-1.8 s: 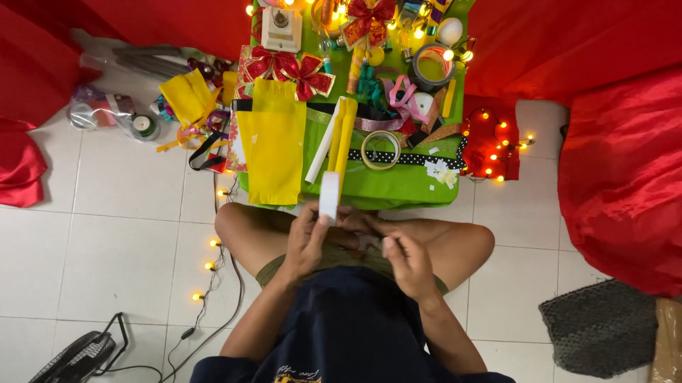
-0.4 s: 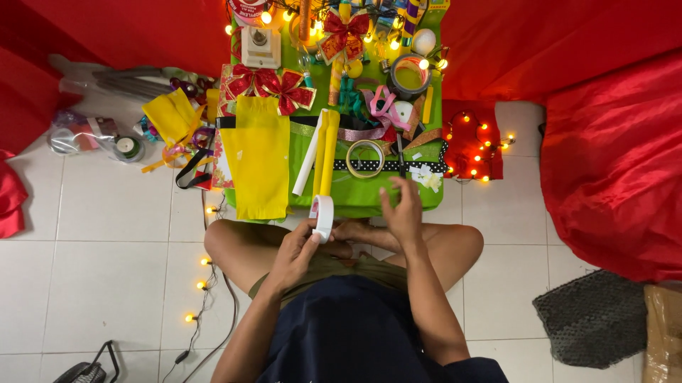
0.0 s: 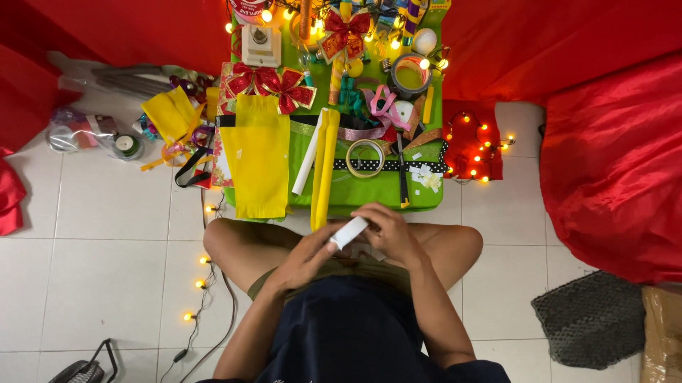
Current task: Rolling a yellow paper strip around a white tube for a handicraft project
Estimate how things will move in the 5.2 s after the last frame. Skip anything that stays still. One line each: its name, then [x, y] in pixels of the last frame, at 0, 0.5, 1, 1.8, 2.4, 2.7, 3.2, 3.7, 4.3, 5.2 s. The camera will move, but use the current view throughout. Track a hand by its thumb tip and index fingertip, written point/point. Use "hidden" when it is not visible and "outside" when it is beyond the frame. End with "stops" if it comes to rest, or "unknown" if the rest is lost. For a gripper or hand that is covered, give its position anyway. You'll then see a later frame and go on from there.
yellow paper strip: [325, 170] [325, 170] [325, 170] [325, 170] [333, 173] [335, 178] [363, 207] [367, 201] [352, 194] [351, 193]
white tape roll: [348, 233] [369, 159] stops
small white tape piece: hidden [314, 230] [331, 224] [367, 222] [384, 227] [392, 230] [406, 235] [398, 219] [391, 193] [360, 222]
left hand: [333, 242]/[351, 228] [311, 230]/[323, 217] [328, 224]/[335, 224] [355, 239]/[352, 226] [301, 198]/[298, 192] [294, 203]/[294, 197] [315, 199]/[317, 191] [341, 197]/[348, 188] [328, 193]/[336, 187] [353, 232]/[354, 224]
right hand: [358, 227]/[351, 214] [383, 156]/[391, 162] [353, 227]/[351, 220] [373, 224]/[370, 224] [335, 213]/[319, 207] [346, 227]/[334, 217] [408, 232]/[400, 224] [402, 218]/[404, 212] [394, 190]/[400, 185] [368, 218]/[370, 216]

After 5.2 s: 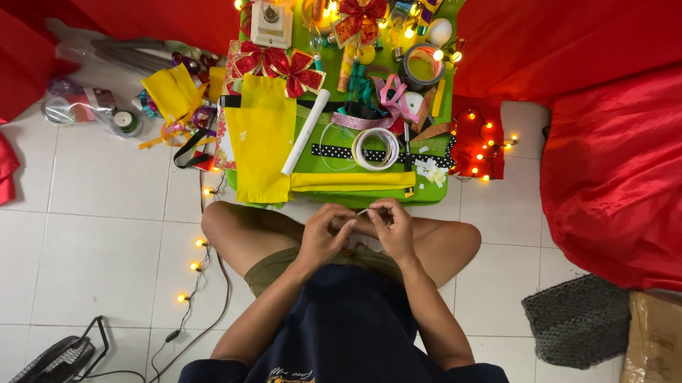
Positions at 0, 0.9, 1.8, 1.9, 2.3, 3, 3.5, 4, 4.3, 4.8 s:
small white tape piece: [362, 212] [365, 216] [363, 224] [363, 224] [355, 220] [359, 217] [359, 191] [353, 189] stops
left hand: [354, 221]/[356, 213] [359, 222]/[359, 216] [360, 226]/[361, 227] [360, 229]/[361, 230] [355, 223]/[353, 217] [356, 225]/[352, 206] [337, 212]/[347, 193] stops
right hand: [370, 208]/[372, 206] [372, 212]/[375, 209] [366, 222]/[371, 214] [367, 223]/[370, 214] [363, 229]/[361, 215] [365, 220]/[362, 212] [365, 195]/[363, 187] [360, 192]/[357, 185] stops

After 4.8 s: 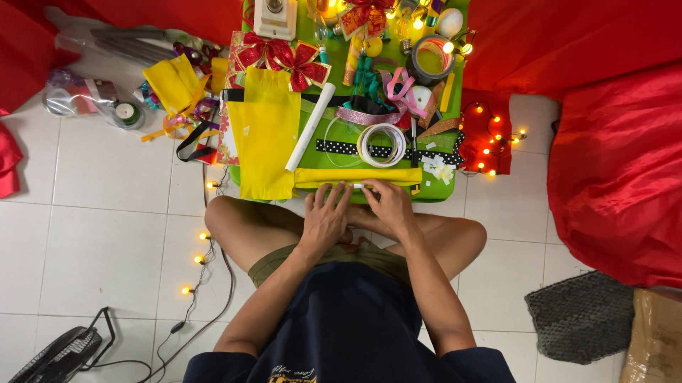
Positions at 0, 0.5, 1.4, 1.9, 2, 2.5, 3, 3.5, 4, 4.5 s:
left hand: [340, 207]/[353, 187] [341, 211]/[355, 188] [346, 202]/[356, 190] [341, 205]/[356, 187] [340, 206]/[355, 188] [344, 209]/[357, 184] [356, 207]/[361, 187] [358, 204]/[363, 189] [357, 210]/[360, 189] [351, 183]/[358, 172]
right hand: [366, 190]/[362, 182] [367, 189]/[362, 182] [355, 213]/[356, 182] [364, 212]/[359, 183] [366, 212]/[361, 184] [370, 214]/[368, 184] [366, 214]/[371, 183] [364, 217]/[372, 184] [364, 214]/[373, 184] [369, 229]/[379, 198]

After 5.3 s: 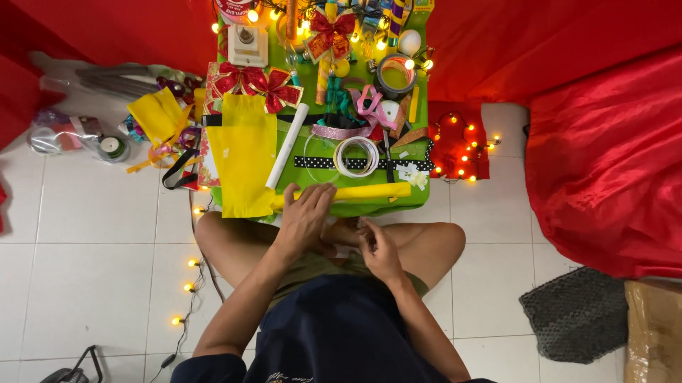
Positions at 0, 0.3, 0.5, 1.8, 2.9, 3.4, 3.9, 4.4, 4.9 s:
yellow paper strip: [341, 194] [345, 214] [343, 218] [344, 223] [322, 196] [343, 203] [340, 196] [341, 201] [345, 196]
small white tape piece: [347, 217] [351, 228] [347, 231] [349, 232] [330, 210] [349, 218] [349, 208] [350, 214] [352, 215]
left hand: [326, 245]/[336, 191] [339, 235]/[333, 217] [339, 241]/[330, 222] [339, 247]/[331, 228] [317, 218]/[310, 201] [338, 228]/[329, 206] [341, 221]/[327, 199] [341, 228]/[329, 207] [345, 228]/[330, 207]
right hand: [362, 236]/[363, 216] [355, 235]/[352, 222] [343, 234]/[346, 234] [348, 219]/[350, 238] [329, 200]/[327, 208] [349, 211]/[348, 214] [352, 204]/[360, 197] [347, 220]/[348, 210] [350, 220]/[350, 215]

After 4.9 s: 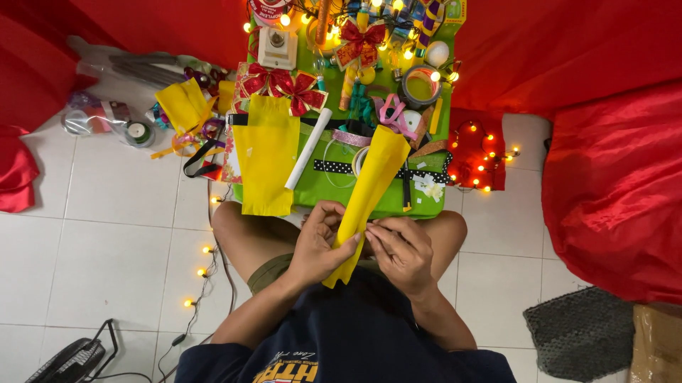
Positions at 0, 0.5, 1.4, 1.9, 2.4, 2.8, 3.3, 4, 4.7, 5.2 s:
yellow paper strip: [363, 204] [363, 203] [363, 203] [361, 205] [362, 206] [361, 206] [362, 205] [342, 194] [343, 186] [331, 182]
small white tape piece: [369, 224] [369, 220] hidden hidden hidden hidden hidden [439, 177] [439, 179] hidden
left hand: [360, 235]/[347, 212] [360, 234]/[347, 211] [360, 232]/[349, 211] [361, 234]/[348, 212] [363, 235]/[348, 213] [362, 235]/[349, 213] [361, 235]/[348, 212] [341, 218]/[328, 200] [344, 210]/[329, 191] [345, 202]/[329, 190]
right hand: [367, 228]/[367, 225] [369, 226]/[366, 222] [370, 229]/[367, 222] [368, 232]/[365, 224] [369, 232]/[366, 224] [369, 230]/[366, 224] [371, 228]/[368, 225] [441, 178]/[440, 176] [440, 180]/[446, 182] [339, 236]/[347, 214]

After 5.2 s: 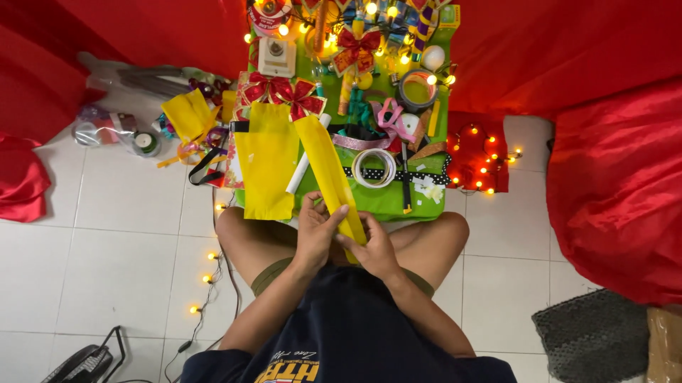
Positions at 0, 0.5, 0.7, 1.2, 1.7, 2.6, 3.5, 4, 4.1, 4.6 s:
yellow paper strip: [331, 186] [330, 199] [332, 202] [341, 178] [344, 174] [336, 180] [328, 195] stops
left hand: [345, 206]/[330, 194] [332, 205]/[325, 189] [338, 207]/[332, 193] [344, 202]/[332, 186] [344, 197]/[331, 184] [343, 193]/[334, 177] [329, 198]/[326, 187] stops
right hand: [341, 239]/[348, 217] [353, 237]/[349, 218] [354, 232]/[348, 216] [328, 245]/[331, 233] [308, 251]/[316, 237] [370, 216]/[372, 204] [347, 217]/[349, 197] [346, 214]/[348, 196] [348, 214]/[349, 198] [347, 220]/[348, 201]

